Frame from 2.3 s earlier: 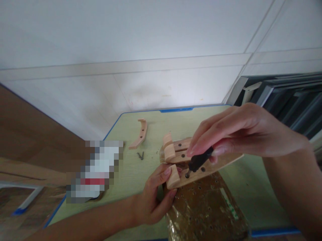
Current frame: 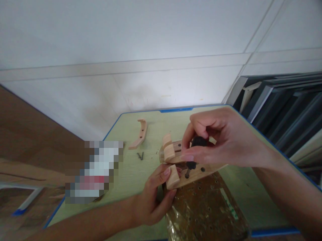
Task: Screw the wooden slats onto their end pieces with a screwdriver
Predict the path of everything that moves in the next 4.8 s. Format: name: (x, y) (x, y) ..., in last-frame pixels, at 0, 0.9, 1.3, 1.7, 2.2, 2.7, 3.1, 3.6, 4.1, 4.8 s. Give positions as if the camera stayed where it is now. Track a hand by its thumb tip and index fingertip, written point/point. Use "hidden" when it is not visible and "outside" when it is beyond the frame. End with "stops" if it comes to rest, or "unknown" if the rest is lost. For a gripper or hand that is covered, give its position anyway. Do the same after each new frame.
black-handled screwdriver: (195, 153) (194, 162) (194, 160) (192, 159) (196, 155) (194, 158) (190, 157) (194, 162) (194, 161) (198, 153)
right hand: (186, 162)/(216, 141) (207, 160)/(186, 155) (198, 163)/(187, 152) (195, 162)/(198, 149) (188, 160)/(212, 149) (183, 142)/(219, 139) (197, 156)/(185, 150) (208, 158)/(187, 152) (204, 162)/(184, 154) (193, 144)/(204, 142)

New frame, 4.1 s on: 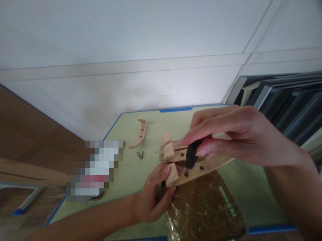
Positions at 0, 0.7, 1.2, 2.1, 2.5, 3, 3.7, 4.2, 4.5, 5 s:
black-handled screwdriver: (191, 155) (195, 149) (191, 150) (191, 153) (192, 153) (193, 151) (195, 151) (197, 155) (192, 153) (192, 160)
right hand: (200, 156)/(182, 149) (190, 140)/(202, 138) (185, 145)/(187, 140) (199, 149)/(181, 144) (196, 156)/(185, 145) (194, 153)/(194, 147) (183, 156)/(209, 150) (183, 151)/(212, 153) (179, 157)/(186, 151) (206, 155)/(186, 153)

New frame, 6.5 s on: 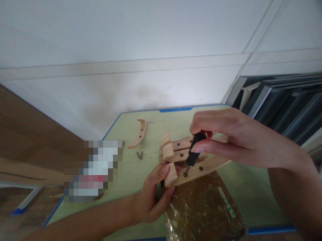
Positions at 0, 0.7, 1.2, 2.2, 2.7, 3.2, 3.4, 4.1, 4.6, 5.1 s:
black-handled screwdriver: (194, 151) (203, 130) (206, 126) (202, 132) (202, 132) (202, 132) (203, 131) (204, 133) (207, 131) (203, 131)
right hand: (195, 150)/(202, 148) (214, 126)/(208, 121) (212, 116)/(204, 110) (213, 127)/(198, 124) (204, 128)/(200, 123) (199, 128)/(205, 128) (198, 125)/(209, 125) (187, 121)/(225, 127) (194, 112)/(226, 129) (193, 124)/(202, 123)

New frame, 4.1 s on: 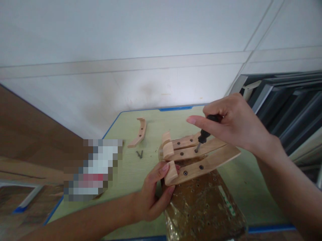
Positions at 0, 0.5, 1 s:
right hand: (188, 119)/(227, 125) (195, 110)/(228, 127) (194, 122)/(203, 121)

